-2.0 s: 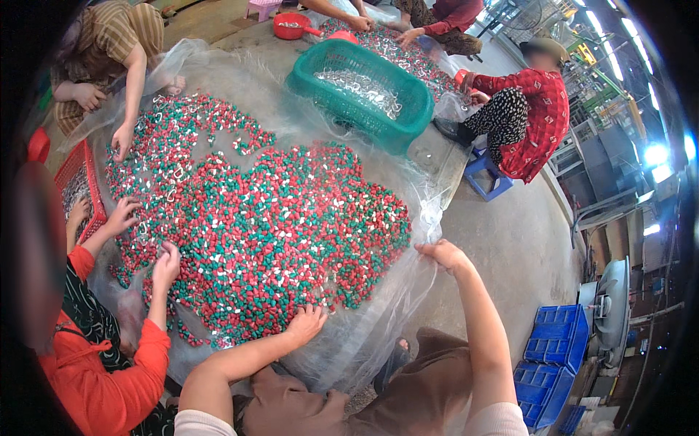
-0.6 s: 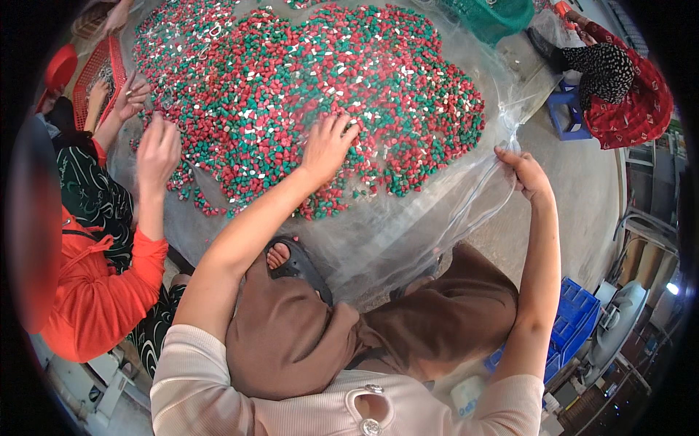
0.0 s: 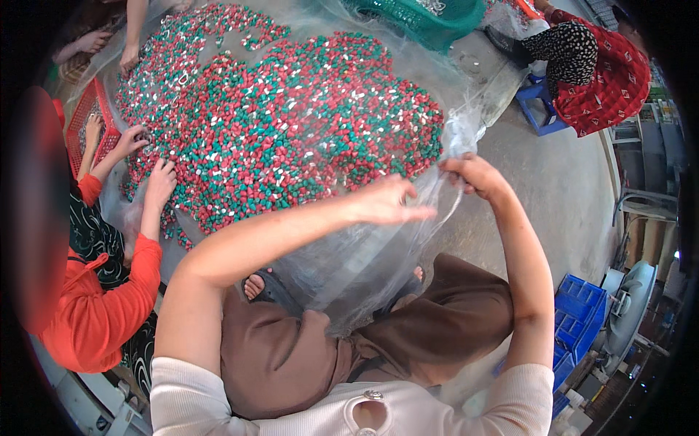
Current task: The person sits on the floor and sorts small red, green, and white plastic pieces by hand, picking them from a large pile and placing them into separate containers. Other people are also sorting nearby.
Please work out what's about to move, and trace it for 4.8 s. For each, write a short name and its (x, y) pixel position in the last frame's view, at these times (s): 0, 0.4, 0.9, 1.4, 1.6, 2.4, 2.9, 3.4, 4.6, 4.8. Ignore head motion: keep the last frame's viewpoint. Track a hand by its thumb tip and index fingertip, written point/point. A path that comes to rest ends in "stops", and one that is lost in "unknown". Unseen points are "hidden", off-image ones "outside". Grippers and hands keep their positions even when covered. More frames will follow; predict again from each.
clear plastic sheet: (295, 153) (294, 141) (294, 144) (268, 150) (255, 159) (262, 131) (246, 131) stops
pile of red, green and white pieces: (284, 125) (287, 124) (280, 135) (197, 142) (233, 137) (243, 126) (243, 126) (243, 126) (237, 127) (244, 133)
silver metal ring: hidden hidden (399, 217) (328, 197) (283, 184) (229, 185) (254, 101) outside hidden hidden
left hand: (417, 205)/(406, 199) (423, 210)/(421, 207) (400, 203)/(400, 203) (259, 164)/(281, 157) (273, 208)/(294, 196) (229, 184)/(235, 171) (265, 106)/(252, 77) (280, 120)/(272, 104) (222, 150)/(202, 147) (219, 155)/(196, 153)
right hand: (440, 161)/(445, 176) (433, 124)/(450, 144) (423, 140)/(429, 149) outside outside (512, 76)/(521, 80) (263, 94)/(268, 85) outside (167, 109)/(172, 106) (216, 138)/(216, 136)

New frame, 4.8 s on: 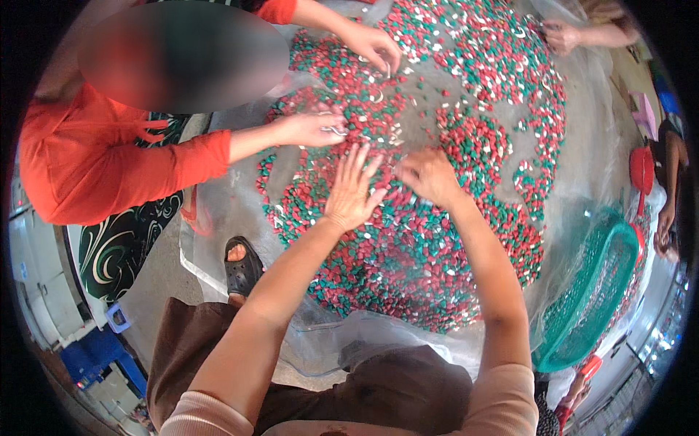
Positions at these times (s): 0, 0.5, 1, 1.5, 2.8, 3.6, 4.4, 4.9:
pile of red, green and white pieces: (415, 185) (415, 206) (416, 210) (417, 205) (425, 204) stops
small bunch of silver metal rings: hidden hidden hidden hidden (424, 154) hidden hidden (410, 198)
left hand: (385, 190)/(380, 156) (383, 186)/(385, 160) (376, 187)/(380, 161) (467, 216)/(478, 195) (416, 138)/(428, 153) (427, 211)/(422, 201) (401, 191)/(397, 186) (415, 189)/(412, 192)
right hand: (404, 173)/(406, 168) (470, 153)/(474, 149) (457, 204)/(456, 193) (487, 231)/(486, 219) (467, 189)/(476, 170) (466, 181)/(471, 173) (430, 169)/(436, 153) (450, 178)/(455, 162)

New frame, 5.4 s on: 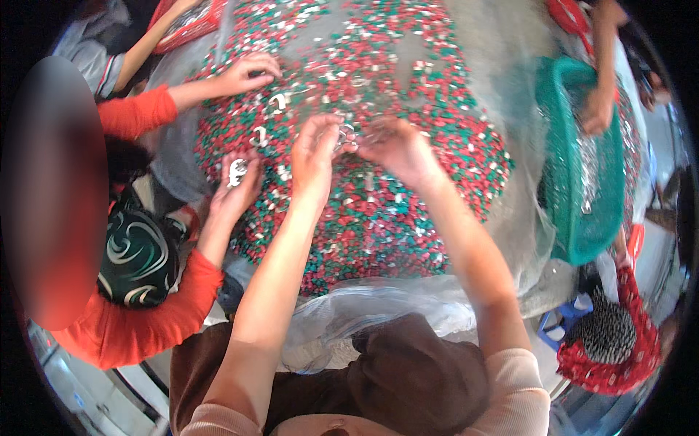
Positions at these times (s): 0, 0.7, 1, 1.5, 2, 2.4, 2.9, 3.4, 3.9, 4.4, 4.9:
silver metal ring: hidden hidden hidden (358, 73) (341, 71) hidden hidden hidden hidden hidden hidden
silver metal ring: hidden hidden hidden hidden hidden hidden (441, 83) (441, 83) (466, 71) (459, 81) (433, 88)
left hand: (338, 130)/(343, 122) (347, 155)/(351, 141) (346, 166)/(351, 147) (349, 170)/(353, 149) (351, 171)/(353, 149) (344, 139)/(344, 122) (292, 85)/(292, 76) (287, 88)/(291, 84) (291, 75)/(291, 66) (288, 102)/(294, 95) (320, 93)/(307, 93)
right hand: (391, 117)/(372, 118) (605, 155)/(618, 153) (373, 93)/(369, 87) (360, 57)/(352, 54) (334, 48)/(325, 50) (317, 76)/(318, 72) (300, 86)/(306, 84) (307, 96)/(310, 89) (468, 69)/(473, 69) (464, 88)/(461, 88) (438, 100)/(437, 103)

